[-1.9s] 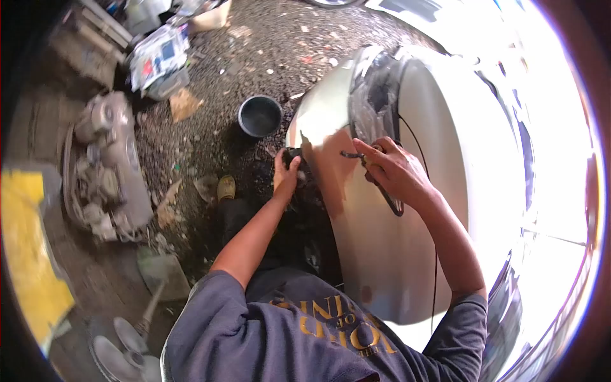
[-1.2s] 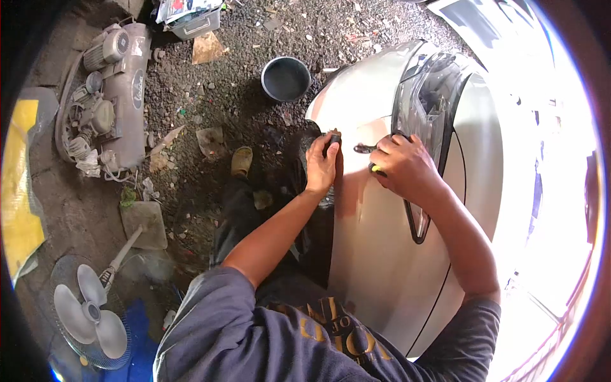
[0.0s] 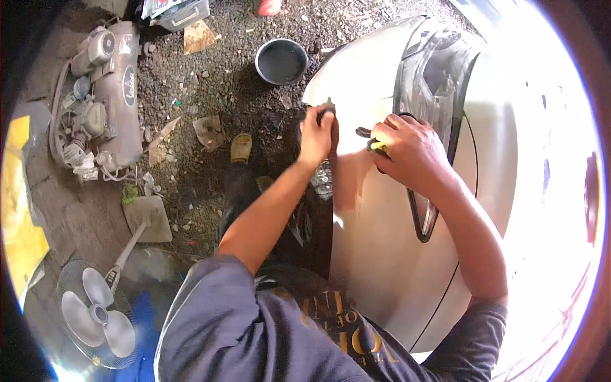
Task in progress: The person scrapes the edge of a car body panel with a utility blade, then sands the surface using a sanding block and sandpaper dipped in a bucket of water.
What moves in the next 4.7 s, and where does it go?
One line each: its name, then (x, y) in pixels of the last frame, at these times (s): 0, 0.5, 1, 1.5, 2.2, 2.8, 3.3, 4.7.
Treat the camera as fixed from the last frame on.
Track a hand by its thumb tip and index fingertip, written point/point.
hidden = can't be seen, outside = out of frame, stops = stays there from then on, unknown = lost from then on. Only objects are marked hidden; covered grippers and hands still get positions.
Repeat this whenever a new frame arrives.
dark sanding block with sandpaper: (327, 113) (332, 135) (325, 125) (325, 117) (327, 110) (333, 129) (333, 123) (337, 136)
black and yellow cloth bundle: (379, 145) (379, 143) (377, 134) (380, 133) (385, 132) stops
left hand: (328, 115)/(323, 109) (333, 136)/(326, 127) (329, 120)/(323, 113) (329, 114)/(325, 109) (329, 113)/(325, 104) (335, 132)/(332, 121) (334, 124)/(330, 117) (336, 138)/(329, 127)
right hand: (379, 153)/(379, 136) (382, 147)/(382, 130) (380, 139)/(384, 125) (386, 132)/(385, 125) (387, 135)/(384, 122) (385, 138)/(382, 123) (385, 133)/(386, 119) (382, 137)/(385, 122)

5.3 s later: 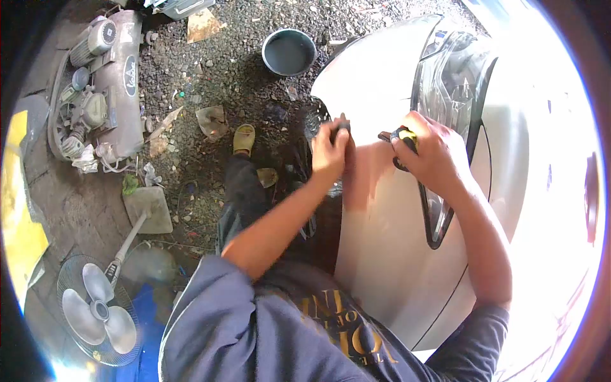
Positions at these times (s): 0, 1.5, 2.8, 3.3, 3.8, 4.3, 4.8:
dark sanding block with sandpaper: (342, 129) (338, 146) (344, 118) (339, 114) (347, 130) (336, 105) (342, 119)
left hand: (344, 133)/(337, 122) (341, 149)/(333, 135) (345, 120)/(337, 113) (342, 119)/(338, 111) (349, 131)/(341, 122) (340, 103)/(334, 99) (342, 122)/(337, 115)
right hand: (399, 139)/(407, 129) (390, 164)/(385, 146) (402, 144)/(403, 127) stops

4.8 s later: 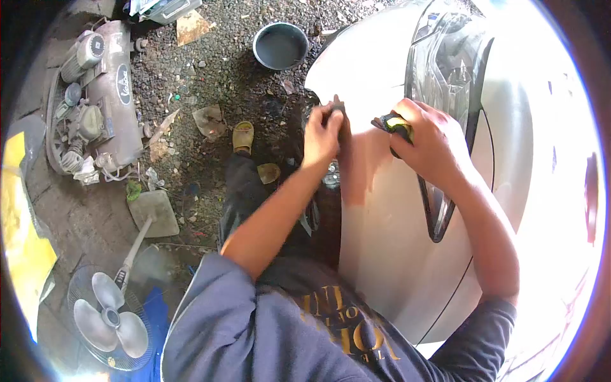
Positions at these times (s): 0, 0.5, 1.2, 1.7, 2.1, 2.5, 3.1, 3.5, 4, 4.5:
dark sanding block with sandpaper: (335, 111) (327, 106) (328, 101) (327, 101) (342, 119) (342, 121) (339, 126) (336, 107) (337, 98) (344, 124)
black and yellow cloth bundle: (398, 126) (396, 126) (397, 126) (399, 121) (400, 121) (399, 124) (397, 124) (396, 127) (388, 140) (398, 131)
left hand: (336, 114)/(330, 107) (330, 107)/(324, 104) (332, 102)/(326, 98) (331, 100)/(323, 94) (345, 122)/(337, 111) (345, 124)/(337, 113) (340, 129)/(331, 121) (340, 110)/(332, 103) (341, 101)/(335, 94) (346, 127)/(340, 114)
right hand: (396, 133)/(400, 116) (395, 137)/(400, 117) (393, 138)/(398, 118) (400, 132)/(404, 117) (402, 129)/(403, 110) (400, 132)/(403, 114) (398, 131)/(400, 115) (396, 133)/(399, 118) (392, 163)/(382, 147) (398, 138)/(394, 115)

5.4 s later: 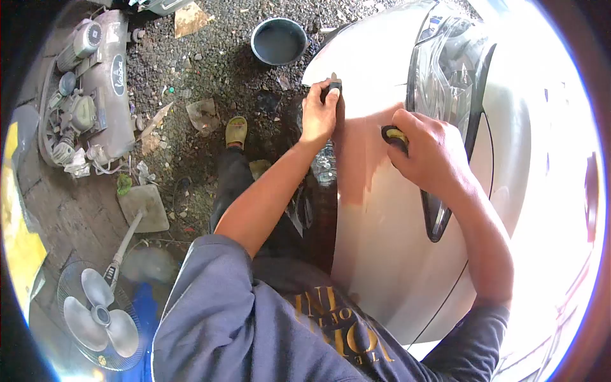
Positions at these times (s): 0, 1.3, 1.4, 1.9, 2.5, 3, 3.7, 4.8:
dark sanding block with sandpaper: (332, 90) (330, 91) (334, 95) (333, 115) (329, 120) (323, 107) (328, 106) (331, 87)
left hand: (336, 94)/(328, 86) (333, 89)/(326, 85) (338, 96)/(329, 91) (334, 117)/(326, 105) (332, 125)/(324, 114) (325, 109)/(319, 102) (332, 107)/(326, 101) (335, 90)/(330, 84)

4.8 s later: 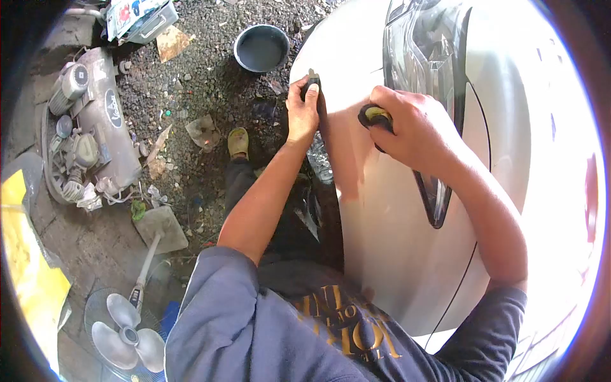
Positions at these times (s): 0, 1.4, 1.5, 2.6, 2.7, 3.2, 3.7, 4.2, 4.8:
dark sanding block with sandpaper: (311, 87) (306, 101) (307, 105) (327, 125) (319, 110) (305, 92) (319, 117) (306, 88) (270, 122)
left hand: (315, 89)/(310, 84) (310, 105)/(305, 98) (312, 112)/(307, 104) (330, 127)/(320, 116) (322, 112)/(315, 105) (309, 91)/(305, 90) (321, 119)/(312, 111) (308, 89)/(305, 85) (285, 123)/(271, 115)
right hand: (375, 126)/(381, 112) (377, 130)/(380, 114) (376, 129)/(380, 113) (376, 127)/(379, 113) (376, 127)/(379, 113) (376, 130)/(382, 114) (375, 131)/(378, 115) (377, 129)/(382, 114) (385, 120)/(378, 95)

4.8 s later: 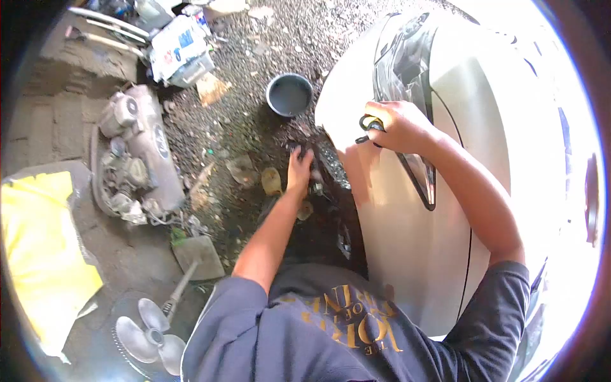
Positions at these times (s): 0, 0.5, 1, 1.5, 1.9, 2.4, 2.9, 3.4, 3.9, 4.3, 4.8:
dark sanding block with sandpaper: (300, 152) (267, 173) (171, 98) (207, 40) (273, 22) (335, 35) (398, 69) (373, 190) (372, 187) (383, 193) (397, 198)
black and yellow cloth bundle: (372, 126) (373, 118) (235, 105) (260, 65) (283, 32) (341, 58) (384, 101) (339, 205) (334, 201) (349, 205) (362, 212)
left hand: (311, 151)/(300, 147) (273, 165)/(268, 152) (168, 92)/(177, 88) (205, 25)/(224, 27) (284, 6)/(296, 18) (359, 24)/(359, 51) (436, 70)/(412, 105) (393, 211)/(362, 231) (390, 208)/(359, 228) (402, 215)/(372, 232) (414, 223)/(392, 236)
right hand: (373, 132)/(366, 116) (376, 126)/(362, 94) (247, 86)/(248, 93) (240, 34)/(230, 35) (321, 123)/(329, 141) (330, 109)/(331, 131) (340, 123)/(332, 132) (330, 149)/(324, 141) (342, 152)/(329, 143) (354, 148)/(339, 149) (330, 131)/(323, 126)

